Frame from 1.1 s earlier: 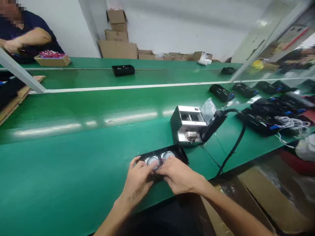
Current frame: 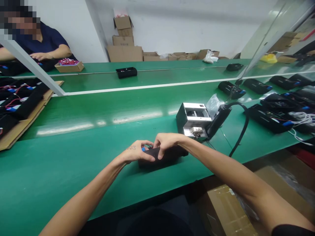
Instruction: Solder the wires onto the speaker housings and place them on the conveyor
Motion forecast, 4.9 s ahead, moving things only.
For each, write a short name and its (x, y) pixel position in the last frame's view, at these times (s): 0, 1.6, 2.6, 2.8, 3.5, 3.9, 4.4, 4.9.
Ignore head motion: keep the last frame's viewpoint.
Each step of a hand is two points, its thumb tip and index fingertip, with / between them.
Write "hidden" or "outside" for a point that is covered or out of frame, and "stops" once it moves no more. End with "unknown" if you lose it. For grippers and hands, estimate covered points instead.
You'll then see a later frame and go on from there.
black speaker housing: (161, 156) (155, 147) (155, 149) (155, 149) (154, 151) (157, 150) stops
black corded electric screwdriver: (218, 121) (218, 121) (220, 121) (224, 124) (243, 128) (220, 116) (184, 140) (176, 141)
left hand: (155, 160)/(155, 148) (150, 150)/(151, 139) (148, 162)/(153, 154) (148, 161)/(153, 155) (147, 160)/(150, 156) (148, 161)/(153, 155) (150, 163)/(157, 156) (152, 162)/(156, 159)

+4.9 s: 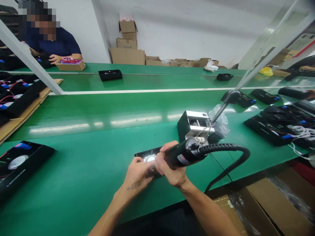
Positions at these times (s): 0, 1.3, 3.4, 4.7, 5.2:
black speaker housing: (157, 161) (173, 162) (166, 156) (138, 109) (138, 109)
black speaker housing: (21, 167) (21, 167) (21, 167) (21, 167) outside
black corded electric screwdriver: (181, 155) (228, 153) (201, 164) hidden (208, 136)
left hand: (151, 172)/(156, 169) (151, 175)/(152, 165) (165, 168)/(165, 169) (121, 125)/(118, 118) (32, 193)/(37, 180)
right hand: (156, 158)/(163, 151) (206, 153)/(213, 144) (172, 161)/(179, 155) unknown

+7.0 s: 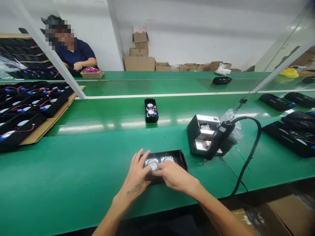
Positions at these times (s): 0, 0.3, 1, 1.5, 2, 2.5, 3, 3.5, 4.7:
black speaker housing: (163, 165) (163, 165) (158, 155) (159, 154) (159, 167) (156, 167) (158, 162) (158, 165) (156, 167)
black corded electric screwdriver: (219, 140) (219, 140) (219, 140) (219, 140) (219, 140) (225, 147) (242, 136) (216, 149) (194, 143)
left hand: (146, 176)/(151, 171) (149, 176)/(153, 172) (151, 162)/(148, 158) (152, 160)/(149, 156) (148, 175)/(153, 175) (146, 173)/(150, 175) (152, 170)/(155, 171) stops
right hand: (162, 173)/(156, 178) (161, 179)/(154, 175) (154, 162)/(155, 157) (153, 160)/(154, 156) (172, 169)/(167, 166) (211, 143)/(217, 141) (220, 132)/(225, 134) (192, 149)/(195, 144) (177, 147)/(180, 144)

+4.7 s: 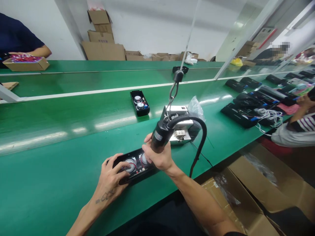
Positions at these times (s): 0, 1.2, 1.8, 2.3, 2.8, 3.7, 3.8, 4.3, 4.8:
black speaker housing: (137, 166) (141, 162) (141, 162) (141, 162) (140, 160) (135, 148) (135, 148) (124, 136) (129, 152)
black corded electric screwdriver: (159, 139) (209, 122) (141, 164) (131, 164) (124, 173) (189, 136) (185, 131) stops
left hand: (126, 177)/(129, 176) (132, 174)/(132, 174) (136, 176)/(137, 175) (137, 175)/(139, 172) (135, 174)/(138, 165) (120, 144)/(119, 151) (118, 140)/(114, 149) (120, 146)/(116, 150) (120, 170)/(123, 161)
right hand: (142, 147)/(146, 143) (189, 117)/(195, 117) (132, 162)/(138, 150) (125, 165)/(131, 158) (118, 178)/(124, 172) (181, 143)/(193, 134) (183, 149)/(197, 142) (150, 162)/(148, 154) (130, 164)/(124, 164)

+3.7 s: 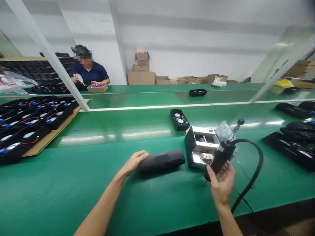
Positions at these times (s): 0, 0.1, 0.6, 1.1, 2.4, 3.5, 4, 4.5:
black speaker housing: (161, 161) (161, 161) (153, 148) (155, 163) (161, 172) (145, 150) (154, 128) (159, 123)
black corded electric screwdriver: (219, 161) (214, 154) stops
left hand: (149, 154)/(146, 160) (148, 151)/(143, 158) (149, 156)/(146, 159) (145, 179)/(149, 171) (147, 160)/(146, 170) (120, 165)/(119, 160) unknown
right hand: (208, 167)/(223, 160) (211, 174)/(228, 171) (174, 179)/(173, 170) (154, 175)/(149, 174) (154, 177)/(151, 172) (150, 156)/(147, 151) (156, 121)/(155, 122) (156, 151)/(153, 148)

